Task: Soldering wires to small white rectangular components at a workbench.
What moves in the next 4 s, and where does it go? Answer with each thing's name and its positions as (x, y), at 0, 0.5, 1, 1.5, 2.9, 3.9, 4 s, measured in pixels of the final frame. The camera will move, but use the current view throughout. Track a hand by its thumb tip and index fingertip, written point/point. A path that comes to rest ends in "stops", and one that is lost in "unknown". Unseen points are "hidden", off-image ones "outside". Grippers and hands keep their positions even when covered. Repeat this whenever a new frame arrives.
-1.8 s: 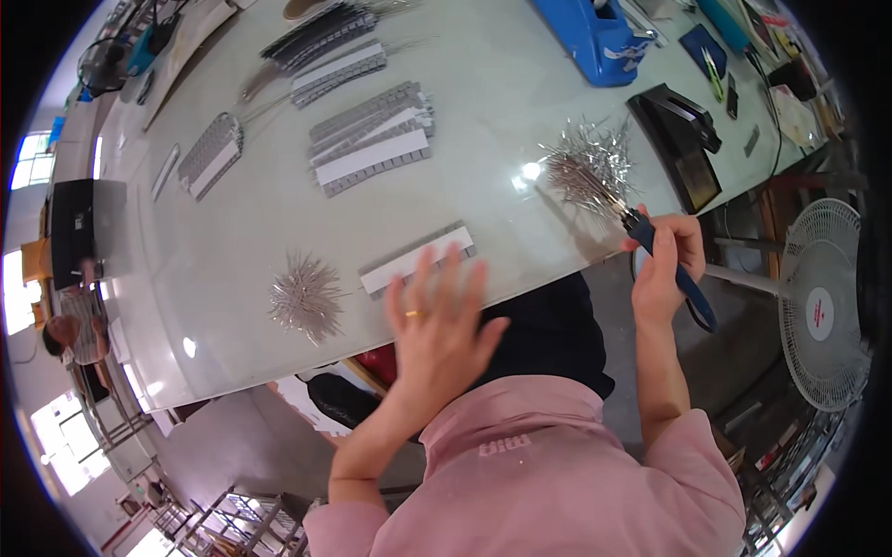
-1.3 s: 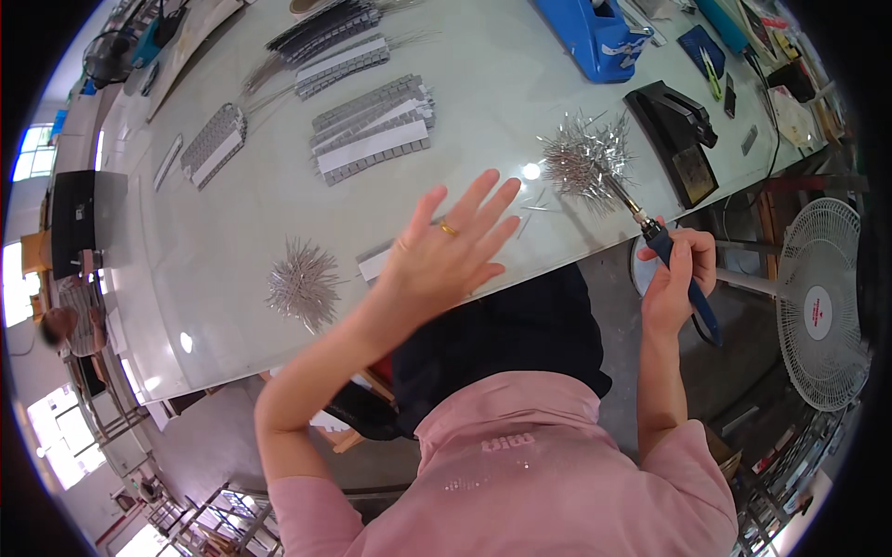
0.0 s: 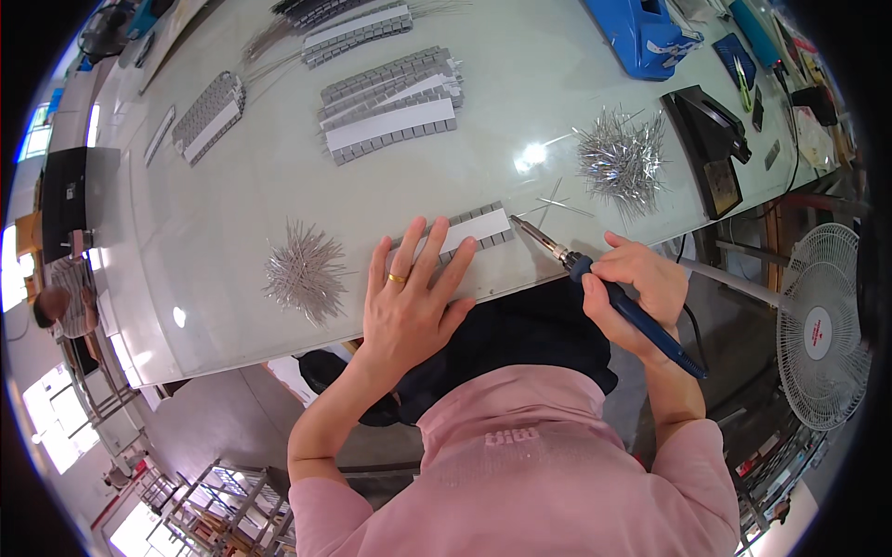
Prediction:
blue soldering iron: (591, 276) (616, 253) (519, 297) (467, 295) (462, 297) (642, 238) (643, 239)
bunch of thin silver wires: (305, 272) (302, 268) (324, 278) stops
left hand: (462, 299)/(472, 245) (381, 306)/(356, 262) (390, 311)/(370, 276) (402, 308)/(381, 270) (410, 355)/(399, 327) (483, 298)/(442, 233) (483, 298)/(442, 233)
right hand: (592, 278)/(601, 274) (620, 246)/(625, 251) (523, 297)/(532, 290) (472, 297)/(475, 289) (469, 299)/(472, 297) (652, 234)/(655, 230) (650, 236)/(652, 233)

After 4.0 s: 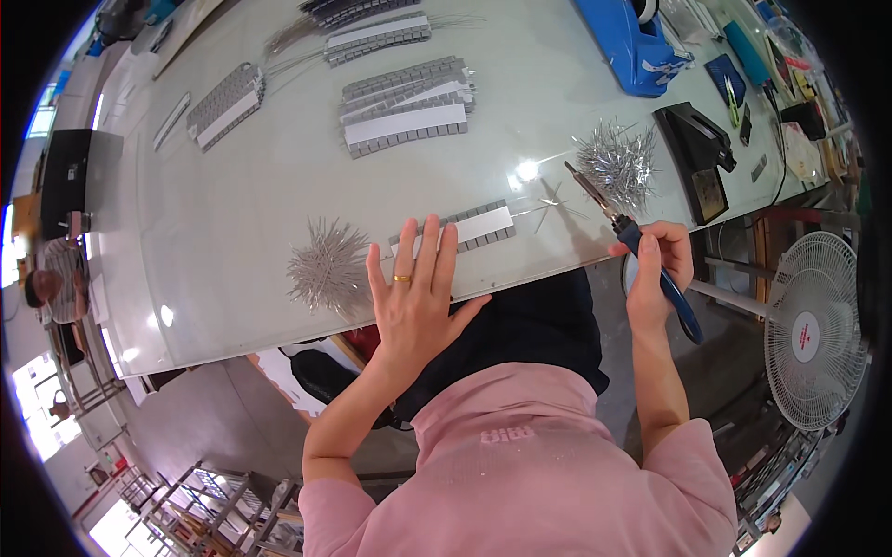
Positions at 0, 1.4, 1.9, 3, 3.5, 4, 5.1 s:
blue soldering iron: (634, 240) (628, 257) (632, 255) (651, 193) (644, 192) (620, 234) (600, 276)
gray and white component strip: (454, 233) (451, 232) (454, 258) (380, 27) (376, 36) stops
gray and white component strip: (407, 125) (407, 125) (407, 125) (407, 125) (410, 121) (440, 210) (449, 243)
left hand: (481, 297)/(447, 230) (499, 294)/(487, 228) (481, 295)/(476, 248) (376, 30)/(388, 14) (402, 150)/(414, 111) (430, 235)/(442, 195) (455, 297)/(464, 255)
right hand: (641, 237)/(643, 234) (636, 258)/(639, 253) (638, 252)/(640, 246) (657, 207)/(671, 191) (647, 206)/(664, 187) (617, 241)/(637, 221) (600, 282)/(612, 274)

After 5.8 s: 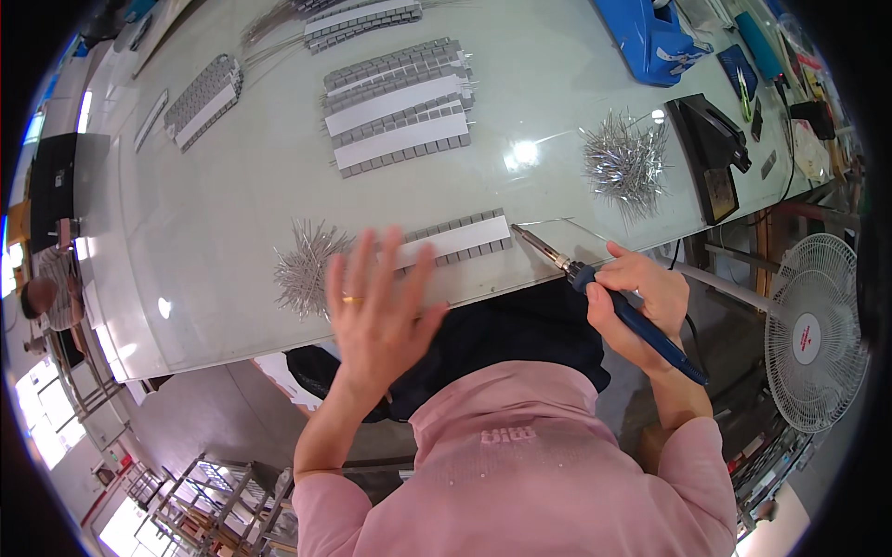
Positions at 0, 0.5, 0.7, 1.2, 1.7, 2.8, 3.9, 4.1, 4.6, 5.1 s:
blue soldering iron: (591, 283) (620, 271) (592, 278) (550, 286) (530, 289) (464, 301) (626, 247) (606, 247) (628, 225) (607, 223)
gray and white component strip: (449, 241) (449, 241) (449, 241) (449, 241) (449, 241) (449, 241) (448, 237) (451, 244) (450, 252) (363, 12)
bunch of thin silver wires: (315, 269) (285, 297) (289, 297) (271, 288) stops
left hand: (435, 301)/(435, 253) (348, 315)/(321, 273) (376, 307)/(345, 266) (339, 306)/(304, 266) (389, 311)/(345, 266) (407, 311)/(374, 269) (483, 295)/(461, 238) (479, 295)/(463, 245) (420, 265)/(441, 231) (346, 27)/outside
right hand: (593, 290)/(603, 284) (629, 277)/(636, 268) (606, 290)/(616, 271) (560, 298)/(570, 277) (538, 300)/(546, 281) (470, 309)/(471, 299) (626, 256)/(637, 241) (591, 254)/(618, 237) (613, 241)/(639, 228) (591, 246)/(621, 233)

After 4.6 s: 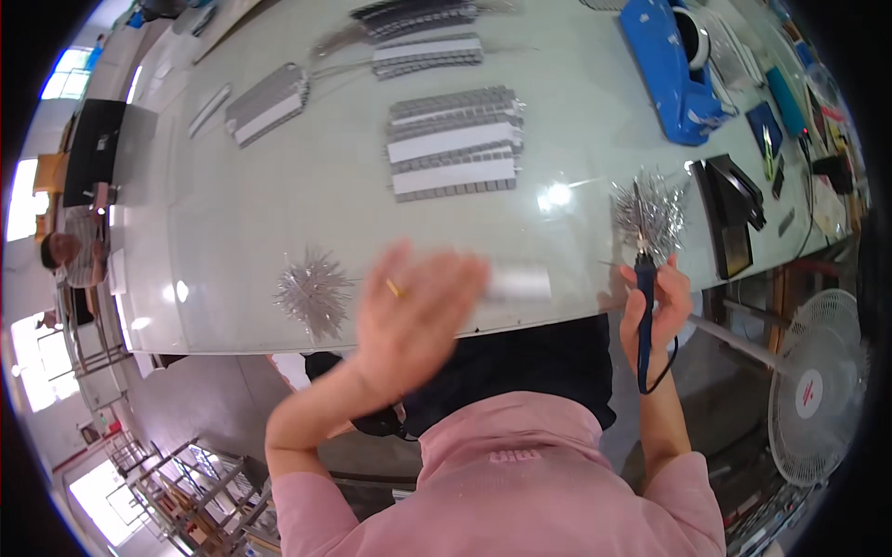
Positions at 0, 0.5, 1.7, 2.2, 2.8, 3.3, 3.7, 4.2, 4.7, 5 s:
blue soldering iron: (645, 274) (627, 271) (618, 321) (602, 329) (634, 309) (513, 335) (487, 329) (493, 317) (622, 285) (635, 281)
gray and white component strip: (485, 283) (425, 48) stops
gray and white component strip: (454, 177) (454, 177) (473, 279) (475, 279) (476, 280) (476, 280) (476, 280) (476, 280) (481, 279) (485, 285)
left hand: (455, 291)/(478, 263) (407, 60)/(420, 35) (483, 330)/(484, 281) (483, 333)/(486, 282) (386, 339)/(379, 310) (412, 326)/(404, 291) (417, 327)/(408, 290) (446, 365)/(441, 343) (510, 336)/(495, 273) (500, 328)/(494, 282)
right hand: (631, 288)/(655, 277) (610, 291)/(638, 281) (617, 328)/(632, 319) (606, 339)/(613, 332) (643, 308)/(647, 312) (519, 342)/(527, 330) (490, 335)/(496, 325) (500, 318)/(508, 310) (637, 283)/(637, 277) (649, 280)/(649, 278)

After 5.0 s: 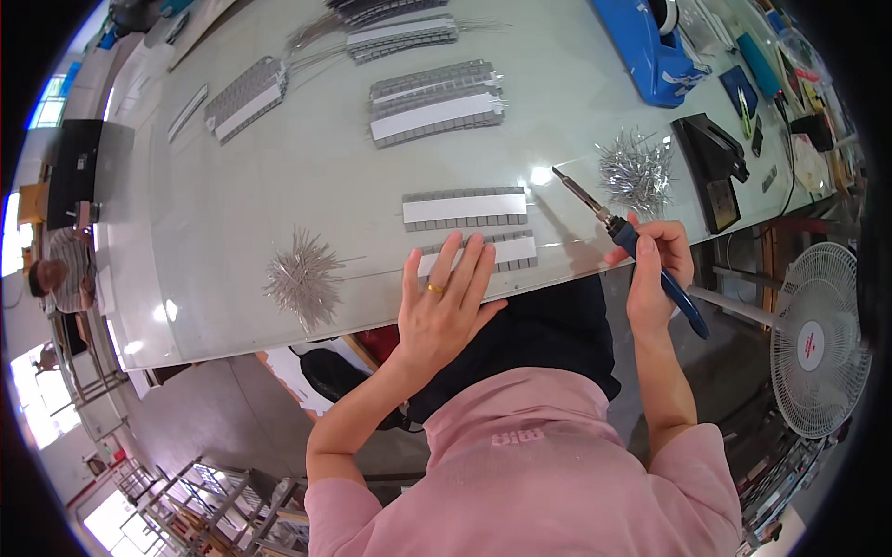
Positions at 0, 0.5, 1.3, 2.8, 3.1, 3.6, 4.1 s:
blue soldering iron: (627, 240) (655, 215) (598, 237) (602, 279) (591, 287) (602, 280) (525, 307)
gray and white component strip: (477, 256) (435, 151) (397, 37) stops
gray and white component strip: (464, 207) (464, 207) (458, 213) hidden (469, 240) stops
bunch of shiny silver ribbon wires: (634, 171) (634, 171) (612, 186) (584, 198) stops
left hand: (495, 301)/(486, 253) (411, 180)/(437, 146) (454, 274)/(465, 215) unknown
right hand: (641, 237)/(641, 235) (646, 231)/(644, 221) (584, 253)/(584, 247) (601, 289)/(614, 282) (593, 296)/(604, 292) (604, 290)/(614, 285) (531, 317)/(536, 305)

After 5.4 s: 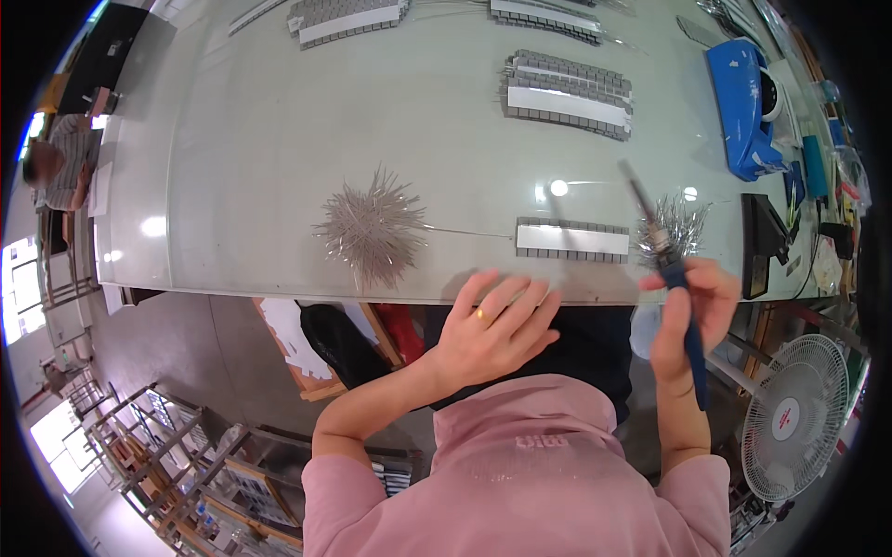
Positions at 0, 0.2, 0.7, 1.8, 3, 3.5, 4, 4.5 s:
blue soldering iron: (675, 276) (685, 249) (674, 243) (678, 255) (658, 248) (656, 234) (663, 232) (667, 242)
gray and white component strip: (573, 240) (568, 237) (561, 261) (545, 17) stops
gray and white component strip: (566, 107) (566, 107) (566, 107) (576, 109) (543, 247) (546, 242) (540, 246) (551, 245)
left hand: (546, 333)/(553, 299) (565, 311)/(572, 243) (546, 305)/(556, 256) (542, 102)/(565, 66) (531, 295)/(554, 255) (538, 293)/(561, 254) (604, 291)/(623, 244) (549, 301)/(581, 253)
right hand: (666, 299)/(692, 274) (675, 263)/(698, 251) (657, 252)/(685, 246) (658, 269)/(691, 263) (638, 255)/(669, 249) (641, 239)/(671, 232) (651, 240)/(677, 229) (653, 248)/(683, 241)

